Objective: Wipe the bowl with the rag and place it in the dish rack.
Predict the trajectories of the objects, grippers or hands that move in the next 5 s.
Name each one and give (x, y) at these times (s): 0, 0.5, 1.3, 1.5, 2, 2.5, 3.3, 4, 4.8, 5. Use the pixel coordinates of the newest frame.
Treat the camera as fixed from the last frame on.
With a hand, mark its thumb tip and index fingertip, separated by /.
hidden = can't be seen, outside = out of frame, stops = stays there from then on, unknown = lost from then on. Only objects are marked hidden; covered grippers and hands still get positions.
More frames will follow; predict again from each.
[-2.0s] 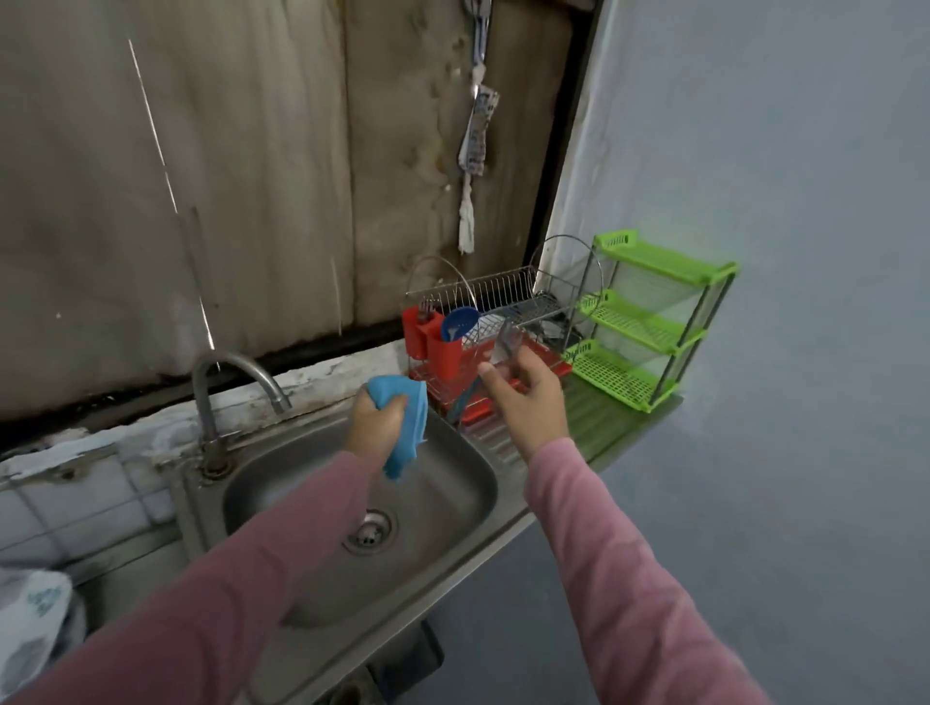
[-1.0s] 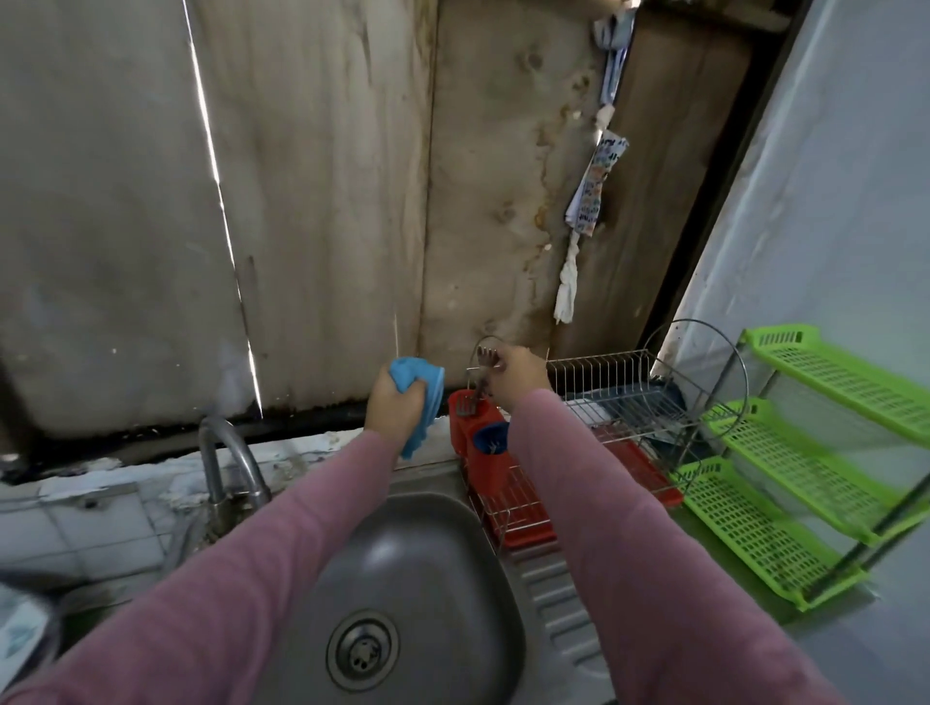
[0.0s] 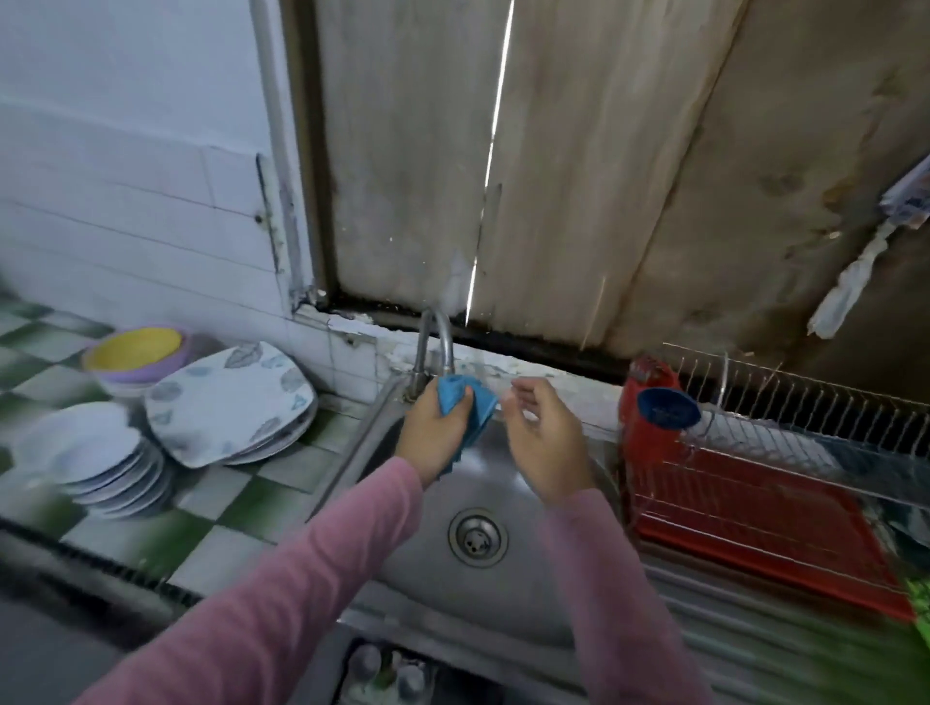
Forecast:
blue rag: (466, 404) (222, 520) outside outside (63, 414) (51, 399) (79, 397) (69, 405) stops
small white bowl with blue rim: (96, 454) (96, 454) (96, 454) (96, 454) (96, 454) (96, 454) (105, 457) (95, 452) (103, 417) (105, 416)
left hand: (467, 383)/(472, 384) (217, 486)/(219, 484) outside outside (55, 404)/(67, 405) (45, 391)/(60, 373) (70, 389)/(89, 373) (64, 388)/(87, 384) (61, 387)/(73, 384) (66, 401)/(76, 385)
right hand: (503, 393)/(502, 386) (282, 498)/(280, 500) (72, 489)/(85, 492) (108, 440)/(131, 451) (136, 445)/(167, 447) (146, 434)/(162, 443) (149, 433)/(159, 454) (141, 432)/(147, 452) (150, 403)/(163, 418) (152, 406)/(166, 419)

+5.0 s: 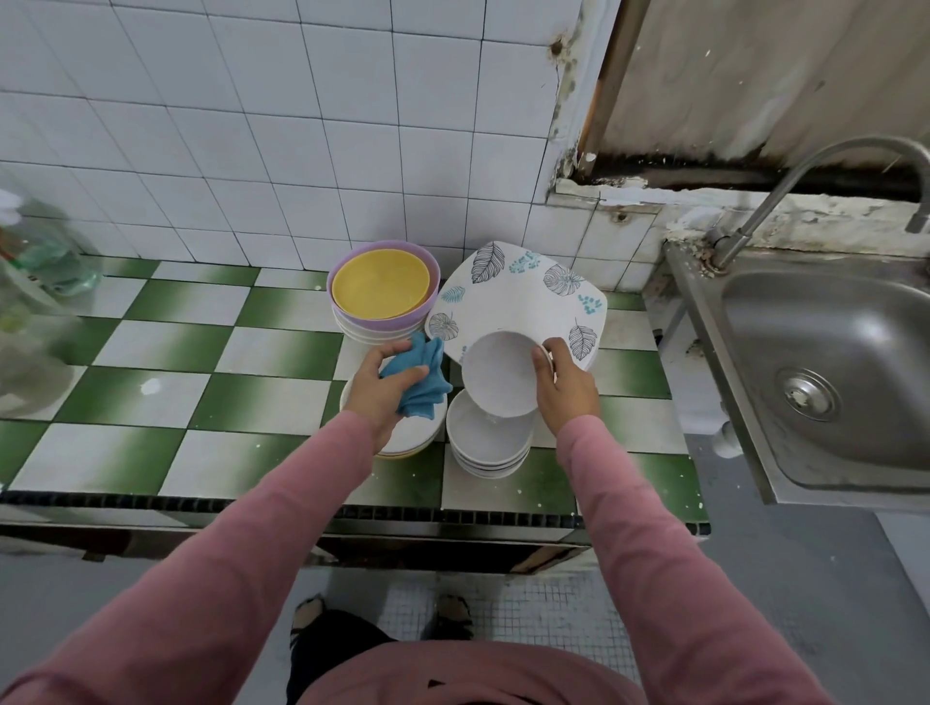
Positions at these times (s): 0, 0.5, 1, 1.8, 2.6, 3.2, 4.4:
blue rag: (418, 374) (432, 370) (432, 361) (425, 361) (407, 267) (513, 334) (474, 234)
small white bowl with blue rim: (504, 374) (513, 369) (509, 378) (513, 372) (504, 323) (510, 322) (519, 330)
left hand: (427, 368)/(412, 347) (443, 365)/(425, 341) (438, 354)/(421, 333) (434, 349)/(417, 333) (418, 280)/(394, 251) (532, 355)/(538, 319) (480, 267)/(473, 231)
right hand: (539, 348)/(539, 359) (546, 356)/(548, 358) (546, 401)/(543, 365) (503, 393)/(542, 361) (558, 301)/(499, 313) (559, 306)/(504, 319) (564, 309)/(508, 309)

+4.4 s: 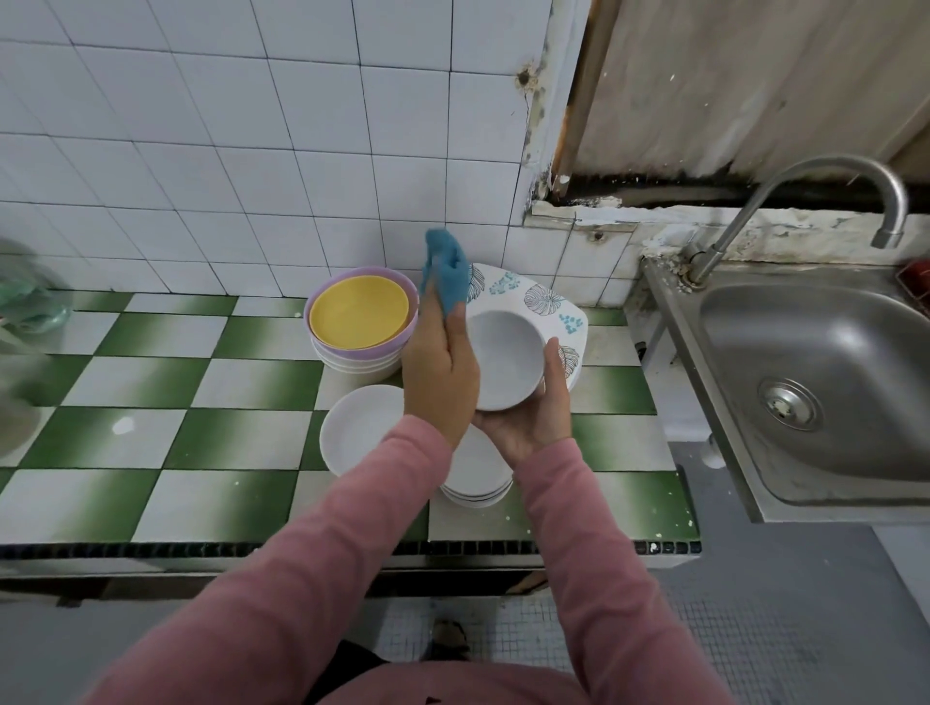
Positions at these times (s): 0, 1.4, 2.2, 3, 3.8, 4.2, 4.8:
blue rag: (446, 269) (514, 339) (494, 329) (407, 326) (495, 284) (480, 294) (458, 288)
small white bowl with blue rim: (497, 360) (494, 354) (529, 349) (537, 326) (493, 357) (482, 358) (481, 352)
left hand: (453, 301)/(445, 265) (515, 375)/(517, 324) (535, 355)/(522, 330) (385, 298)/(397, 295) (480, 277)/(504, 274) (461, 283)/(481, 271) (429, 279)/(466, 268)
right hand: (542, 337)/(486, 337) (541, 341)/(497, 333) (566, 345)/(496, 344) (588, 297)/(551, 287) (515, 318)/(488, 339) (499, 324)/(477, 355) (508, 317)/(479, 337)

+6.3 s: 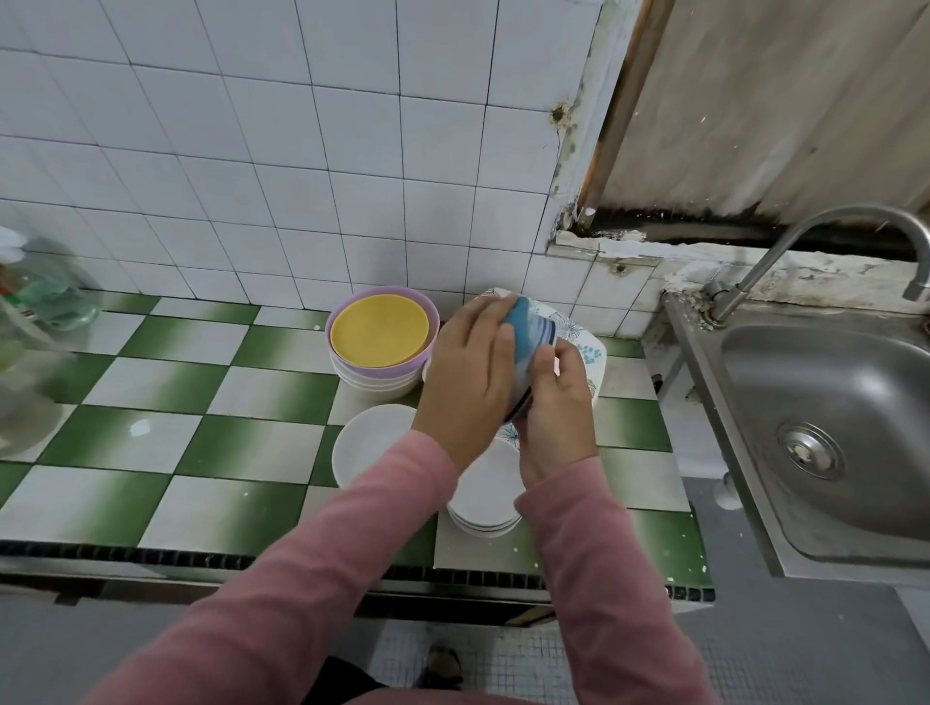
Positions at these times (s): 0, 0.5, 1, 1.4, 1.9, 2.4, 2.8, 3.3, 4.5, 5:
blue rag: (516, 329) (460, 356) (495, 336) (492, 355) (469, 335) (503, 361) (519, 380) (536, 397) (847, 469) outside
small white bowl with blue rim: (529, 358) (508, 381) (525, 358) (519, 362) (498, 403) (507, 389) (516, 374) (542, 380) outside outside
left hand: (499, 324)/(511, 299) (471, 319)/(508, 323) (489, 349)/(501, 311) (534, 396)/(522, 327) (498, 334)/(495, 313) (540, 375)/(526, 314) (559, 421)/(545, 351) (521, 439)/(543, 404) (888, 459)/(879, 450) outside
right hand: (539, 344)/(522, 341) (561, 347)/(529, 337) (571, 350)/(525, 327) (553, 352)/(519, 333) (538, 356)/(488, 381) (538, 363)/(484, 353) (566, 356)/(515, 342) (591, 356)/(515, 364) outside outside

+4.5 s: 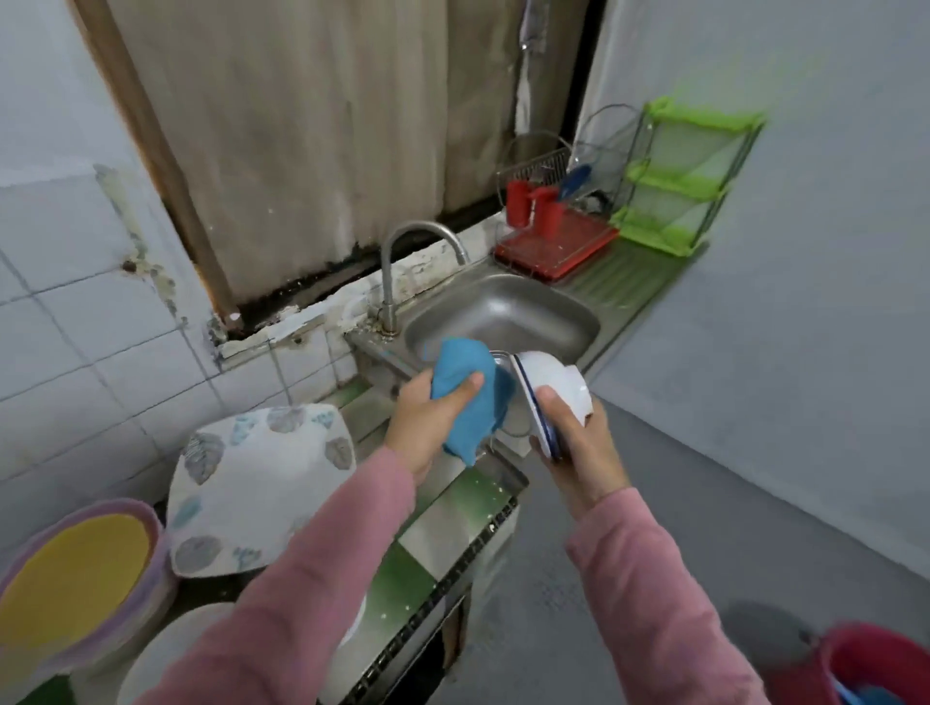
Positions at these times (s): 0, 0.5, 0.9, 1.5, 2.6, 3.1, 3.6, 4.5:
blue rag: (471, 395) (743, 366) (806, 330) (685, 234) (597, 216) (597, 220) (599, 242) (592, 448)
small white bowl with blue rim: (552, 400) (847, 384) (911, 338) (741, 226) (603, 199) (610, 199) (624, 195) hidden
left hand: (478, 377)/(475, 374) (757, 352)/(754, 346) (816, 315)/(805, 313) (688, 221)/(679, 223) (594, 207)/(587, 207) (592, 210)/(587, 216) (593, 235)/(589, 236) (583, 446)/(579, 445)
right hand: (530, 392)/(547, 383) (836, 380)/(861, 367) (880, 342)/(921, 328) (720, 241)/(740, 225) (592, 219)/(592, 205) (592, 219)/(595, 203) (599, 238)/(588, 234) (557, 407)/(538, 412)

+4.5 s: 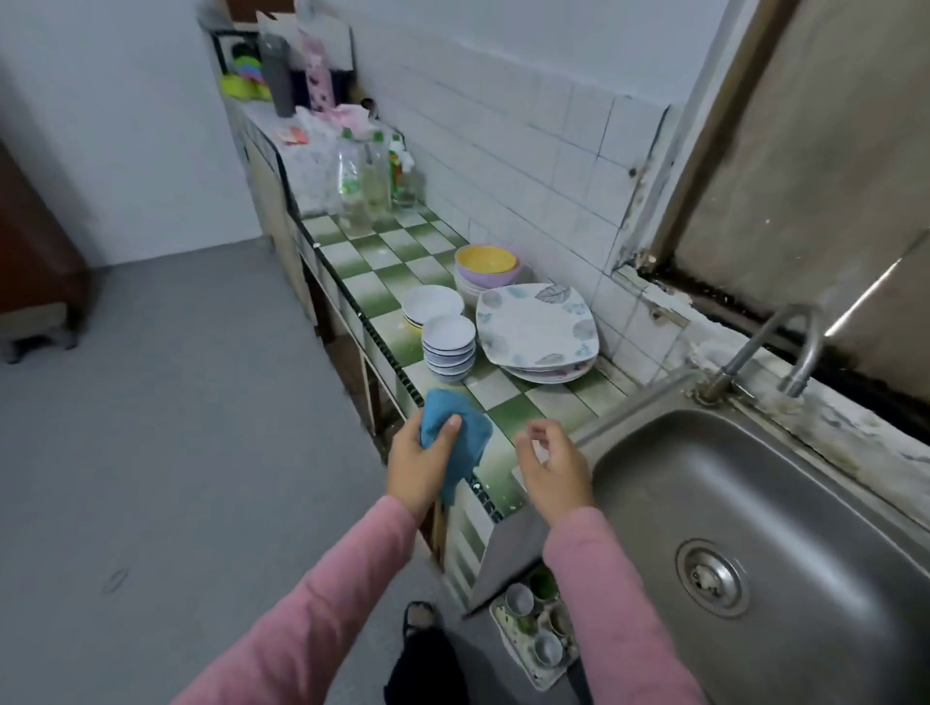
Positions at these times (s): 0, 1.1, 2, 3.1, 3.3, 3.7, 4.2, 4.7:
blue rag: (455, 435) (433, 272) (447, 263) (446, 277) (443, 278) (444, 275) (447, 274) (456, 271)
small white bowl with blue rim: (448, 334) (448, 334) (456, 323) (472, 313) (466, 310) (470, 300) (462, 290) (483, 287)
left hand: (456, 419)/(456, 410) (438, 259)/(440, 261) (454, 257)/(453, 257) (450, 268)/(454, 271) (450, 269)/(452, 272) (450, 265)/(455, 267) (452, 264)/(457, 267) (462, 260)/(466, 263)
right hand: (519, 436)/(523, 430) (467, 324)/(479, 334) (485, 319)/(491, 327) (485, 333)/(493, 330) (479, 333)/(488, 323) (468, 314)/(496, 314) (463, 316)/(476, 296) (487, 289)/(510, 300)

